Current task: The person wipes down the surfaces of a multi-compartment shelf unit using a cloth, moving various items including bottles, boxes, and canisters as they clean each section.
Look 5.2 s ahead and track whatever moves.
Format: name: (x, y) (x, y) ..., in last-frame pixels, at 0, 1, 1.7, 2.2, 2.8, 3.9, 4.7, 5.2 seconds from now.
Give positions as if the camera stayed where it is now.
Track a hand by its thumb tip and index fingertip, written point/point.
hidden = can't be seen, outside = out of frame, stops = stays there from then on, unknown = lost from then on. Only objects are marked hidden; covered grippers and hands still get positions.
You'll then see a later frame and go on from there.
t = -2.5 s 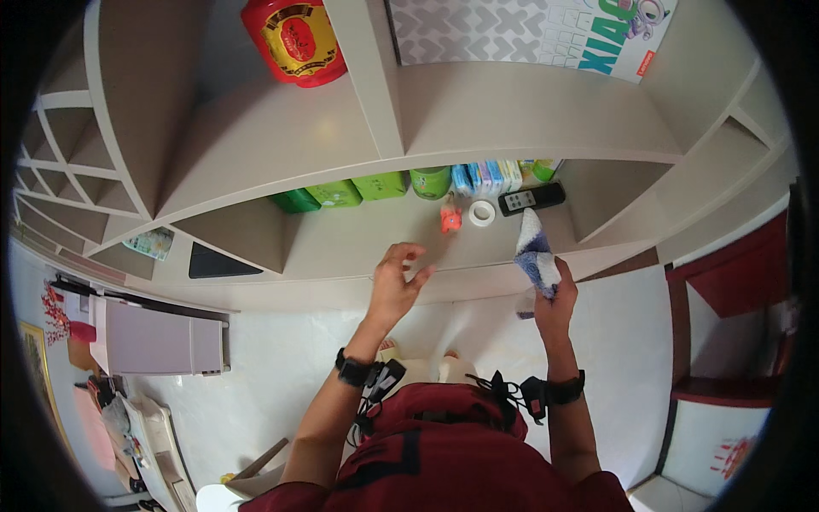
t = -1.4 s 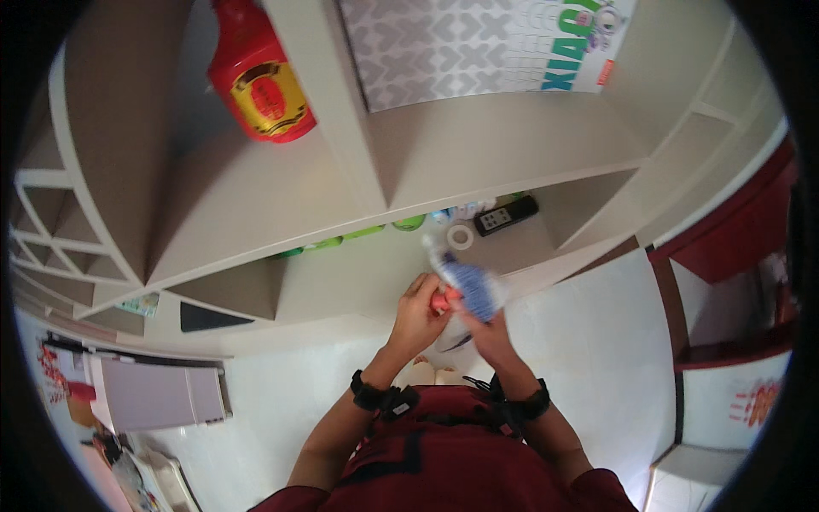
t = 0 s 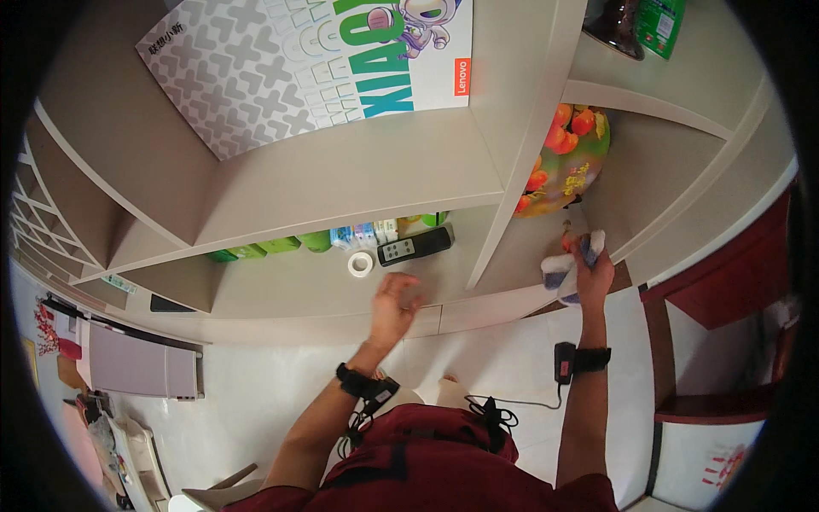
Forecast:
blue and white striped cloth: (571, 268) (556, 279) (561, 271) (586, 274) (585, 304) (406, 284) (404, 299) (431, 347)
small orange bottle: (571, 242) (544, 250) (566, 242) (582, 242) stops
black remote control: (415, 246) (416, 250) (450, 334) (522, 282) (535, 256) (542, 246) stops
white tape roll: (361, 264) (361, 264) (361, 264) (361, 264) (361, 264) (349, 266) (355, 282) (378, 345)
bundle of tissue packs: (363, 234) (363, 234) (363, 234) (363, 234) (363, 234) (363, 234) (367, 249) (396, 301)
left hand: (421, 300)/(414, 283) (426, 259)/(412, 245) (458, 347)/(449, 324) (527, 293)/(533, 276) (532, 266)/(541, 252) (363, 273)/(337, 255) (370, 290)/(351, 258) (388, 358)/(381, 322)
right hand: (575, 245)/(585, 242) (553, 267)/(567, 250) (561, 252)/(566, 242) (596, 247)/(597, 244) (596, 278)/(601, 268) (396, 244)/(410, 227) (394, 263)/(405, 250) (432, 329)/(442, 304)

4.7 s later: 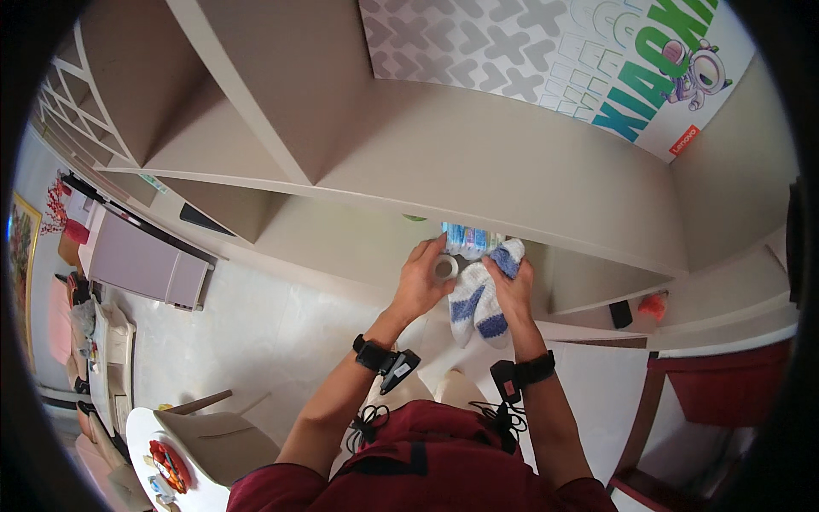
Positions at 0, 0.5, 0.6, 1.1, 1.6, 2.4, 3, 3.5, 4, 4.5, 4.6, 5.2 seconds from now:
blue and white striped cloth: (481, 300) (494, 359) (505, 376) (571, 378) (584, 336) (564, 371) (557, 360) (554, 326) (554, 333) (515, 342) (516, 343) (530, 343)
white tape roll: (444, 268) (455, 345) (465, 358) (557, 365) (574, 330) (568, 339) (572, 325) hidden hidden hidden hidden hidden
bundle of tissue packs: (472, 239) (491, 308) (505, 327) (589, 335) (598, 294) (604, 303) stops
left hand: (452, 279)/(446, 239) (450, 357)/(462, 322) (457, 372)/(475, 340) (543, 376)/(569, 345) (565, 339)/(574, 300) (560, 346)/(560, 309) (547, 350)/(554, 329) (514, 341)/(522, 331) (502, 316)/(507, 308) (543, 229)/(534, 208) (557, 230)/(550, 210) (557, 210)/(550, 192)
right hand: (486, 259)/(499, 249) (502, 341)/(519, 318) (511, 359)/(529, 333) (588, 365)/(601, 344) (593, 319)/(605, 309) (568, 351)/(575, 348) (570, 336)/(571, 335) (554, 311)/(567, 310) (552, 320)/(567, 315) (512, 338)/(528, 326) (515, 337)/(532, 322) (527, 334)/(540, 324)

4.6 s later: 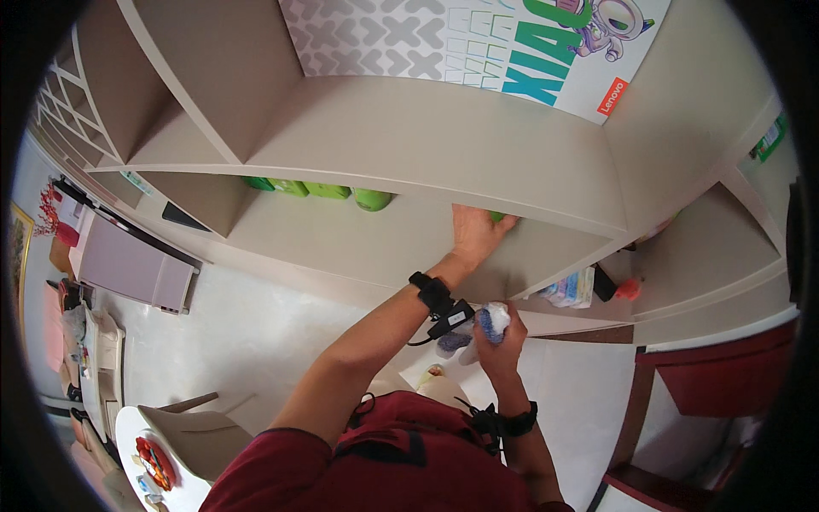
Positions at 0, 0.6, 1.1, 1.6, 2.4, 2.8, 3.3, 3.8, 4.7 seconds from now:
blue and white striped cloth: (475, 329) (490, 329) (504, 331) (479, 298) (489, 389) (589, 205) (511, 87) (496, 121) (430, 308)
yellow spray bottle: hidden hidden hidden (448, 213) (407, 242) outside outside outside (427, 46)
white and green aerosol can: (499, 216) hidden hidden (483, 223) (526, 290) outside outside outside (516, 56)
left hand: (513, 214)/(505, 194) (515, 196)/(508, 178) (516, 204)/(504, 179) (481, 250)/(461, 210) (456, 355)/(421, 290) (509, 137)/outside (470, 24)/outside (450, 59)/outside (304, 228)/(300, 221)
right hand: (473, 323)/(490, 307) (487, 320)/(500, 310) (501, 315)/(514, 311) (478, 279)/(513, 243) (436, 363)/(495, 304) (525, 104)/(617, 9) outside (458, 29)/outside (440, 304)/(466, 279)

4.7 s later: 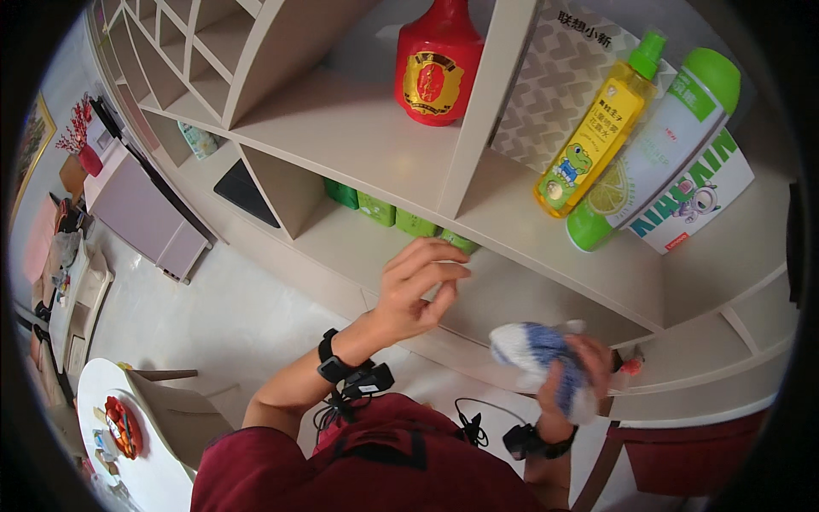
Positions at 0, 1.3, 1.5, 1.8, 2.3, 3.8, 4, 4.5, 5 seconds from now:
blue and white striped cloth: (544, 358) (490, 303) (490, 307) (516, 330) (465, 295) (516, 297) (497, 290) (480, 287) (480, 287)
round green tea canister: (458, 241) (458, 241) (458, 241) (458, 241) (458, 241) (458, 241) (458, 241) (461, 236) (438, 265)
light green tin with black lid: (416, 224) (416, 224) (416, 224) (416, 224) (416, 224) (416, 224) (416, 224) (427, 218) (439, 228)
left hand: (448, 274)/(456, 271) (469, 317)/(478, 299) (483, 309)/(487, 288) (512, 312)/(513, 301) (446, 326)/(455, 297) (496, 324)/(505, 303) (462, 318)/(472, 299) (418, 216)/(428, 178) (430, 244)/(446, 200)
right hand: (550, 357)/(576, 343) (484, 306)/(499, 292) (495, 296)/(504, 285) (517, 307)/(527, 298) (456, 310)/(469, 294) (525, 318)/(529, 289) (514, 303)/(510, 276) (465, 242)/(479, 226) (439, 289)/(484, 252)

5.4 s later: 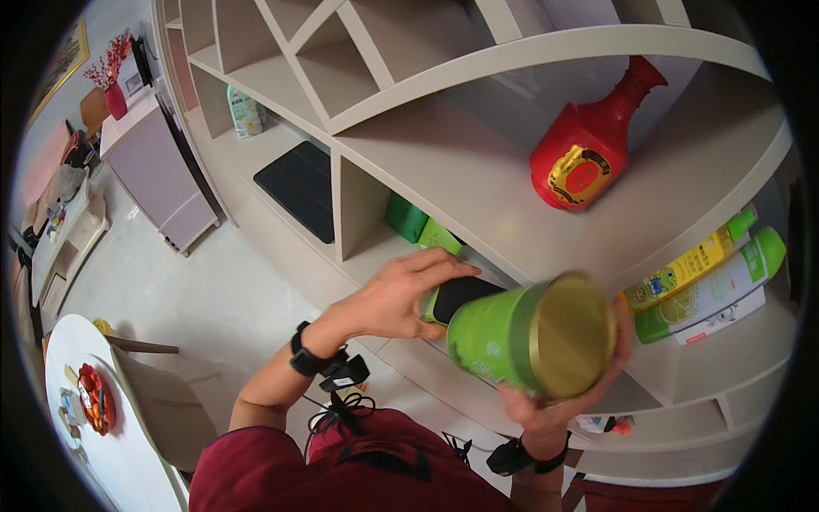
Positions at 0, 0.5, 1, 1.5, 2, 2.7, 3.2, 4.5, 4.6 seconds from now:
round green tea canister: (531, 337) (581, 169) (532, 150) (511, 158) stops
light green tin with black lid: (457, 301) (404, 171) (413, 135) (232, 180) (235, 81) (274, 46) stops
light green tin with black lid: (439, 238) (439, 238) (439, 238) (439, 238) (439, 238) (439, 238) (451, 259) (363, 351) (342, 349)
dark green tin with black lid: (406, 218) (406, 218) (406, 218) (406, 218) (406, 218) (406, 218) (406, 214) (322, 301) (293, 289)
left hand: (446, 330)/(471, 273) (406, 218)/(356, 113) (428, 182)/(347, 64) (236, 176)/(190, 152) (235, 52)/(196, 50) (280, 46)/(235, 24) (412, 250)/(427, 233) (333, 316)/(315, 271) (302, 301)/(283, 259)
right hand: (494, 381)/(610, 301) (584, 184)/(660, 151) (521, 153)/(599, 126) (489, 280)/(508, 253) (475, 299)/(477, 280) (462, 268)/(488, 246) (454, 267)/(478, 250) (380, 370)/(400, 328) (362, 369)/(379, 324)

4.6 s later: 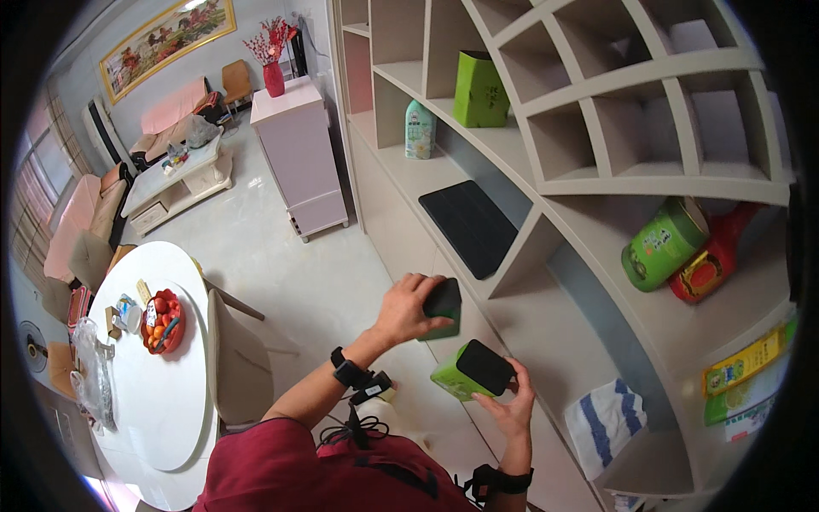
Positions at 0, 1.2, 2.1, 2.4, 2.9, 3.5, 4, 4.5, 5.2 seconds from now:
blue and white striped cloth: (605, 424) (605, 424) (605, 424) (605, 424) (604, 424) (534, 326) (580, 397) (600, 453) (541, 336)
light green tin with black lid: (471, 371) (422, 226) (425, 169) stops
dark green tin with black lid: (440, 308) (425, 155) (417, 147) stops
left hand: (447, 321)/(442, 280) (432, 163)/(424, 137) (421, 192)/(410, 171) (426, 194)/(409, 175) (428, 241)/(420, 233) (520, 326)/(528, 316) (573, 374)/(584, 359) (594, 441)/(605, 428) (533, 314)/(535, 304)
right hand: (476, 395)/(505, 359) (428, 258)/(451, 229) (434, 255)/(446, 237) (446, 311)/(453, 299) (593, 420)/(603, 413) (507, 332)/(523, 325) (577, 382)/(595, 379) (598, 444)/(614, 447) (548, 317)/(556, 316)

